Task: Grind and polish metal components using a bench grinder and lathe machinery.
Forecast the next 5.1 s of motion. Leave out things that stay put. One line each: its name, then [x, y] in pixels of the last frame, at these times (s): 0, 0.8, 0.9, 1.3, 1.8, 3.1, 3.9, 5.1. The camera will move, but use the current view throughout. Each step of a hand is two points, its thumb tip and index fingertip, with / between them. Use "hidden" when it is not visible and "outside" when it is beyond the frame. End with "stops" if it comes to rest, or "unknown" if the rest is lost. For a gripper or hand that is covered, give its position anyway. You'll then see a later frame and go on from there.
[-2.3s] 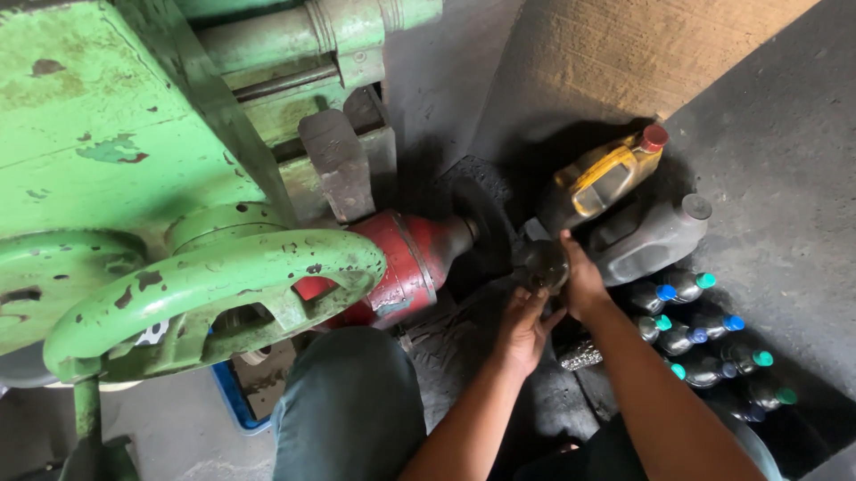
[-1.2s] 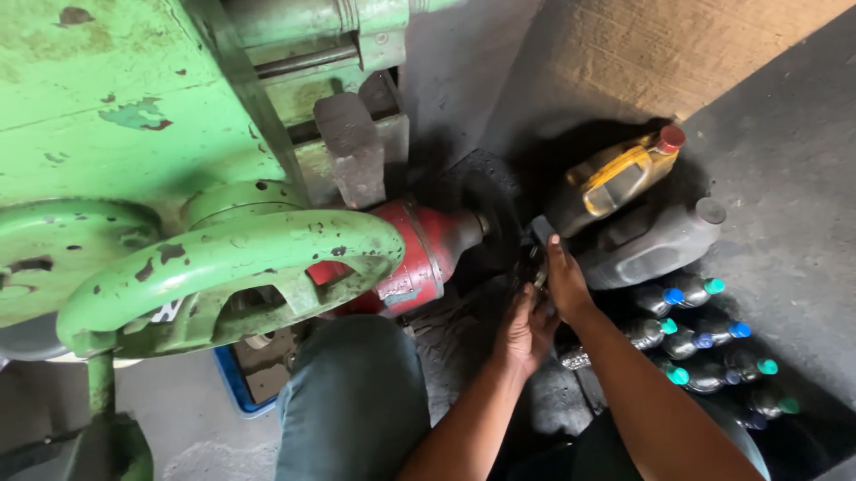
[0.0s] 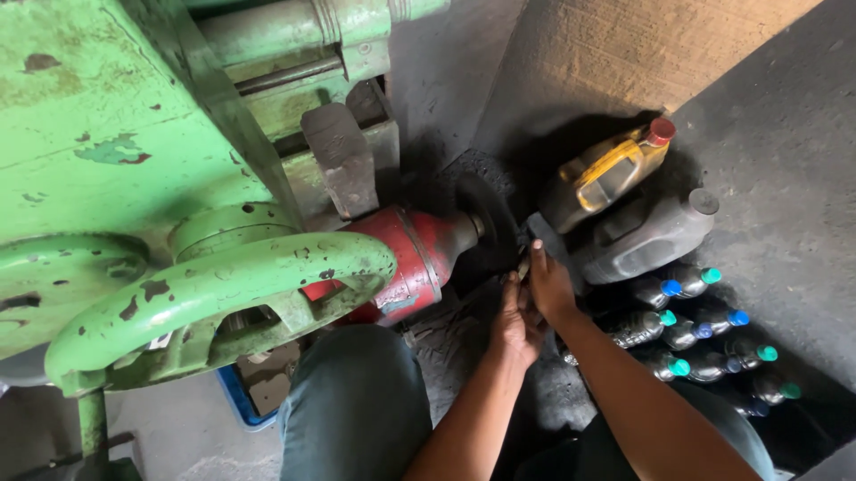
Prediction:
round metal crankshaft part: [526, 274] [545, 271] [542, 267] [537, 274] [524, 268] [548, 270] [532, 268] [525, 269]
left hand: [511, 279]/[533, 272] [522, 293]/[538, 272] [522, 290]/[536, 274] [519, 292]/[529, 278] [508, 286]/[524, 275] [524, 292]/[533, 280] [507, 290]/[534, 274] [507, 284]/[523, 276]
right hand: [541, 243]/[532, 267] [569, 233]/[546, 252] [568, 235]/[552, 252] [556, 238]/[528, 252] [542, 239]/[523, 258] [566, 238]/[545, 272] [554, 236]/[532, 261] [549, 235]/[535, 258]

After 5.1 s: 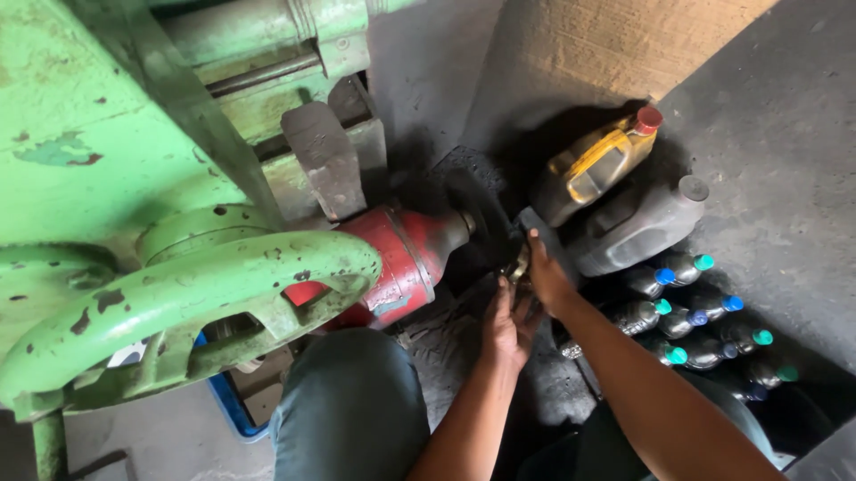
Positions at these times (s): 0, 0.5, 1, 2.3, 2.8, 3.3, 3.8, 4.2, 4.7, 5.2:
round metal crankshaft part: [519, 269] [524, 266] [536, 264] [695, 247] outside [590, 312] [507, 292] [505, 283] [517, 294] [525, 273]
left hand: [501, 286]/[517, 276] [513, 283]/[528, 272] [524, 286]/[542, 269] [722, 319]/[658, 240] outside [602, 346]/[560, 328] [493, 292]/[492, 304] [470, 271]/[471, 292] [499, 292]/[498, 313] [509, 268]/[506, 290]
right hand: [542, 233]/[528, 257] [547, 231]/[521, 248] [564, 230]/[543, 255] [756, 199]/[684, 219] outside [567, 347]/[563, 306] [508, 300]/[508, 303] [504, 303]/[505, 307] [525, 307]/[524, 302] [529, 291]/[530, 282]

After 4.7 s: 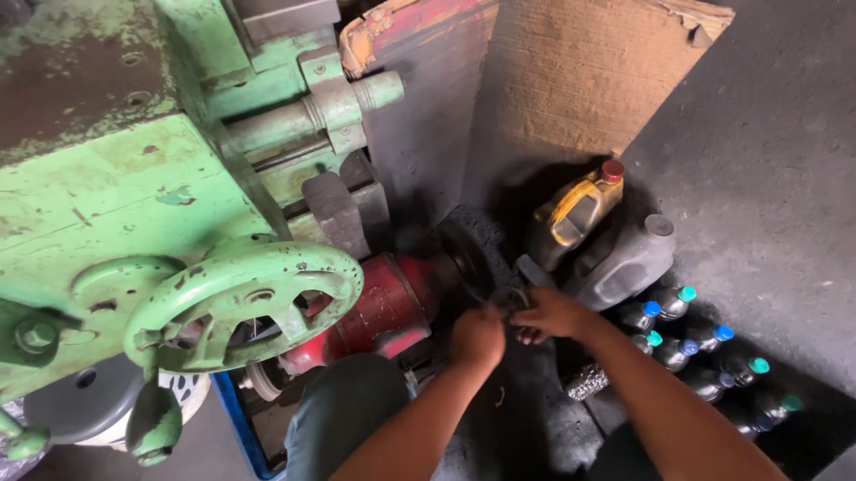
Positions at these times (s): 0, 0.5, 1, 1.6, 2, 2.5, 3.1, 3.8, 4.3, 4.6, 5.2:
round metal crankshaft part: [510, 305] [517, 287] [503, 291] [515, 290] [515, 291] [510, 302] [508, 286] [518, 285] [503, 293] [513, 274] [507, 293]
left hand: [492, 302]/[494, 324] [502, 282]/[502, 303] [474, 286]/[477, 309] [490, 287]/[491, 311] [495, 287]/[495, 298] [485, 297]/[485, 318] [484, 278]/[487, 298] [497, 282]/[495, 306] [475, 289]/[477, 306] [509, 278]/[498, 296] [487, 286]/[489, 309]
right hand: [516, 315]/[517, 313] [520, 302]/[523, 295] [505, 304]/[510, 301] [519, 305]/[527, 298] [515, 308]/[512, 292] [513, 315]/[515, 309] [504, 306]/[506, 301] [517, 307]/[516, 290] [503, 312]/[508, 312] [520, 296]/[515, 278] [501, 317]/[497, 298]

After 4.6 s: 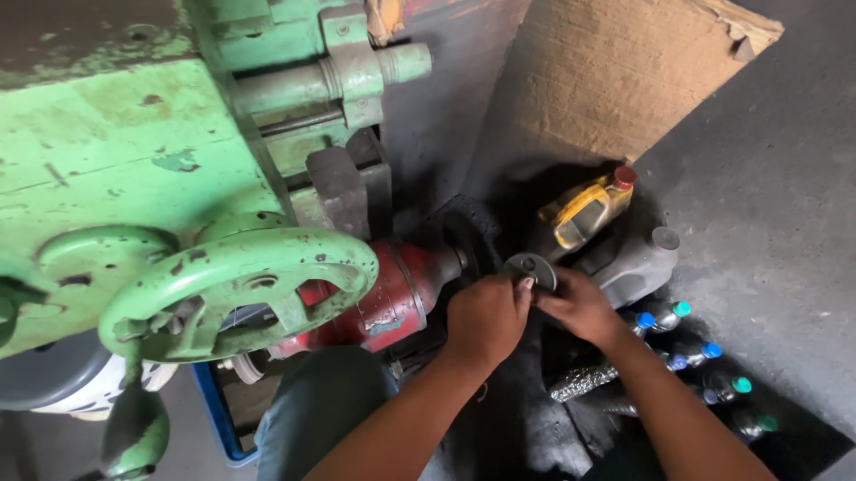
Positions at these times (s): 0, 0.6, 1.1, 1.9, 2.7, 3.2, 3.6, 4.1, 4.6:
round metal crankshaft part: [530, 275] [519, 293] [515, 295] [509, 306] [533, 271] [528, 286] [522, 299] [526, 285] [515, 300]
left hand: [530, 281]/[514, 297] [500, 285]/[499, 309] [487, 292]/[486, 303] [476, 292]/[480, 317] [520, 273]/[517, 288] [498, 281]/[505, 304] [497, 294]/[494, 308] [505, 277]/[510, 304] [489, 287]/[487, 308]
right hand: [534, 298]/[528, 279] [511, 318]/[507, 297] [503, 317]/[503, 307] [501, 326]/[509, 329] [527, 295]/[523, 273] [524, 305]/[523, 296] [520, 320]/[527, 324] [522, 311]/[522, 292] [519, 318]/[524, 320]

